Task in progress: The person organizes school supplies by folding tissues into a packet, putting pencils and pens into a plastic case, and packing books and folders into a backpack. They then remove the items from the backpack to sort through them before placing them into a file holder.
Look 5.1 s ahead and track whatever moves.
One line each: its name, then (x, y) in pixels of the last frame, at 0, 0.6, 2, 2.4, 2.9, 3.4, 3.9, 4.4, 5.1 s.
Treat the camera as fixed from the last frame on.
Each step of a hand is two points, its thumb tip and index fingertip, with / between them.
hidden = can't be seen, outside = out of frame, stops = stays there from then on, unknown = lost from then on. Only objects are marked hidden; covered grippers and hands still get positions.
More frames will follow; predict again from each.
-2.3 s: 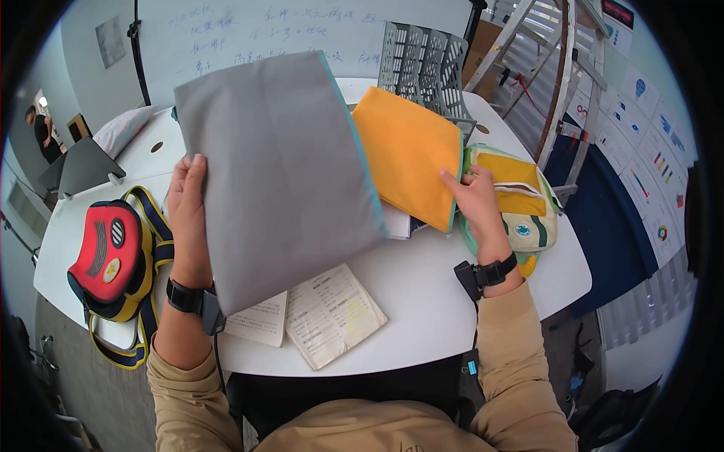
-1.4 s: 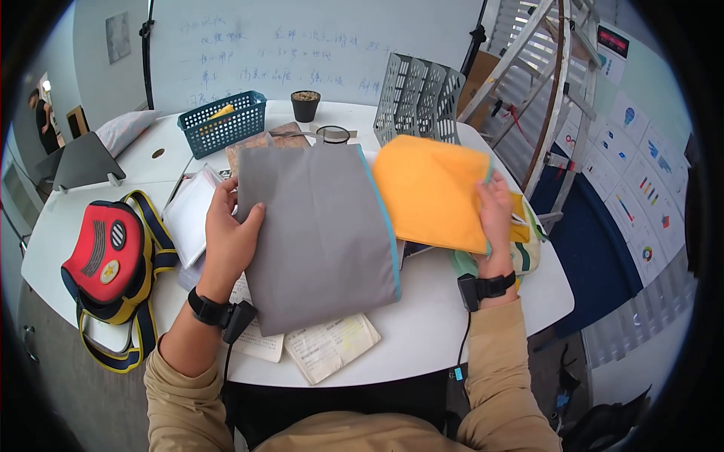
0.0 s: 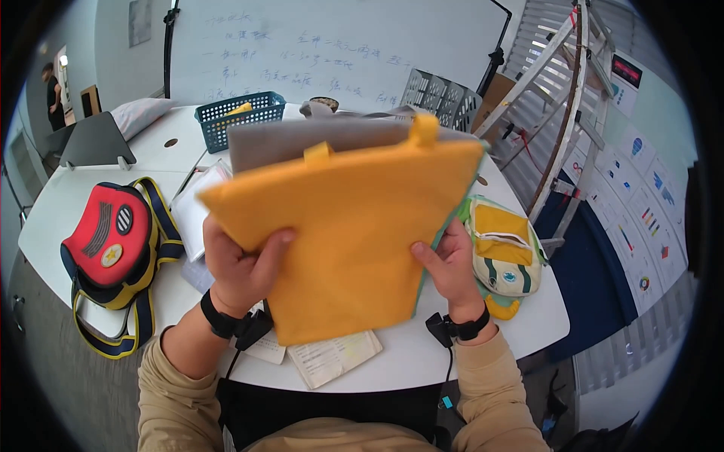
gray fabric document pouch: (317, 141) (406, 181) hidden hidden hidden hidden hidden hidden (456, 77)
yellow fabric document pouch: (345, 243) (395, 292) (366, 229) (382, 238) (493, 91) (453, 88) (450, 87) (434, 79) (424, 88)
left hand: (284, 233)/(253, 192) (306, 239)/(318, 213) (306, 218)/(314, 198) (318, 232)/(321, 197) (272, 202)/(261, 176) (256, 202)/(240, 177) (260, 206)/(244, 181) stops
right hand: (416, 241)/(417, 208) (443, 255)/(440, 231) (432, 221)/(420, 203) (450, 229)/(438, 218) (531, 84)/(522, 83) (477, 78)/(483, 87) (476, 71)/(483, 76) (452, 84)/(456, 81) (442, 95)/(447, 94)

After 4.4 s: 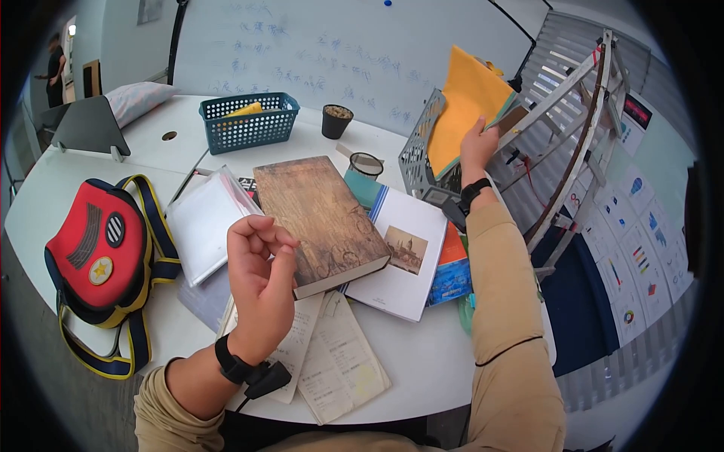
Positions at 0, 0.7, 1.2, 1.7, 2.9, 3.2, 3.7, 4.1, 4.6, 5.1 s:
gray fabric document pouch: hidden (494, 115) (485, 119) (468, 133) (487, 157) stops
yellow fabric document pouch: (466, 111) (455, 118) (452, 122) (444, 128) (464, 137) stops
thick brown book: (321, 224) (321, 224) (321, 224) (321, 224) (327, 225) (334, 215) (359, 223) (386, 244) (407, 248) (415, 282)
white spiral notebook with a building picture: (402, 251) (402, 251) (402, 251) (402, 251) (402, 255) (401, 254) (417, 259) (449, 261) (410, 243) (357, 218)
left hand: (286, 250)/(270, 218) (285, 249)/(269, 218) (282, 245)/(266, 216) (279, 246)/(262, 217) (300, 243)/(263, 228) (285, 231)/(268, 212) (299, 247)/(307, 225) (333, 268)/(340, 244) (361, 305)/(348, 241) (387, 335)/(360, 253)
right hand: (482, 116)/(484, 113) (469, 126)/(474, 125) (465, 126)/(473, 128) (451, 128)/(461, 142) (429, 272)/(440, 272) (424, 277)/(433, 273) (435, 272)/(425, 276) (456, 266)/(445, 245) (434, 308)/(443, 251) (426, 334)/(432, 269)

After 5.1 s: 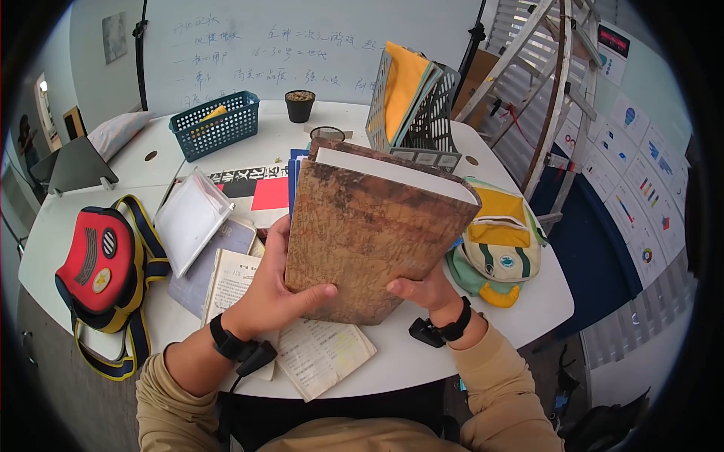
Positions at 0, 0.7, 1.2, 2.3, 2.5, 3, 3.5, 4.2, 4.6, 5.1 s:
thick brown book: (371, 235) (339, 208) (335, 208) (348, 385) (346, 385) (463, 221) (451, 224) (429, 233) (396, 226) (525, 116)
white spiral notebook with a building picture: (295, 181) hidden hidden (304, 209) (305, 210) (280, 203) (282, 204) (332, 232) (318, 215) (275, 195)
left hand: (336, 292)/(305, 214) (305, 253)/(307, 225) (274, 232)/(292, 213) (267, 233)/(276, 217) (268, 234)/(276, 221) (239, 230)/(248, 210) (234, 228)/(246, 209) (280, 232)/(301, 225) (268, 229)/(288, 217) (233, 221)/(246, 208)
right hand: (384, 288)/(387, 219) (386, 280)/(393, 208) (381, 259)/(384, 209) (463, 424)/(312, 323) outside/(314, 331) (554, 241)/(488, 173) (546, 217)/(484, 168) (481, 213)/(412, 197) (395, 253)/(387, 207) (511, 138)/(523, 138)

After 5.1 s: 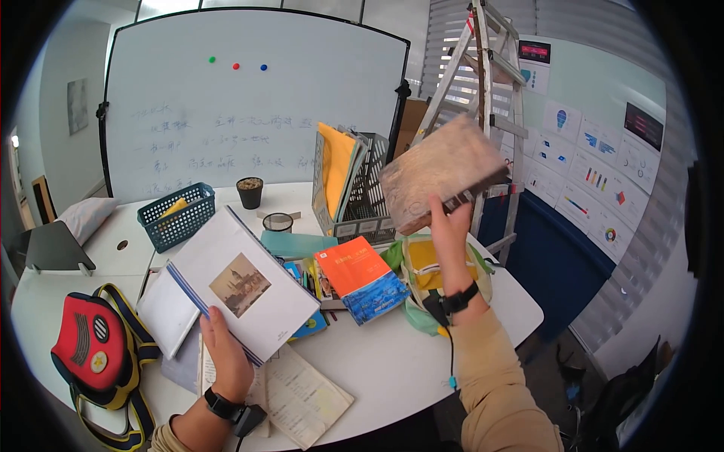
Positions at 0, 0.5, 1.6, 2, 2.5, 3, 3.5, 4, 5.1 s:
thick brown book: (442, 172) (377, 157) (366, 190) stops
white spiral notebook with a building picture: (241, 284) (247, 286) (240, 287) (251, 292) (267, 285) (441, 155) (399, 157) (392, 154) (383, 159)
left hand: (211, 308)/(219, 296) (215, 309)/(222, 297) (209, 308)/(220, 298) (218, 307)/(230, 304) (234, 308)/(241, 299) (231, 311)/(235, 302) (227, 311)/(232, 302) (233, 312)/(236, 303) (239, 314)/(241, 305)
right hand: (432, 195)/(446, 190) (369, 175)/(388, 172) (353, 213)/(361, 209) (312, 305)/(308, 305) (319, 307)/(311, 303) (436, 184)/(438, 177) (406, 173)/(411, 172) (384, 188)/(393, 191) (378, 196)/(387, 201)

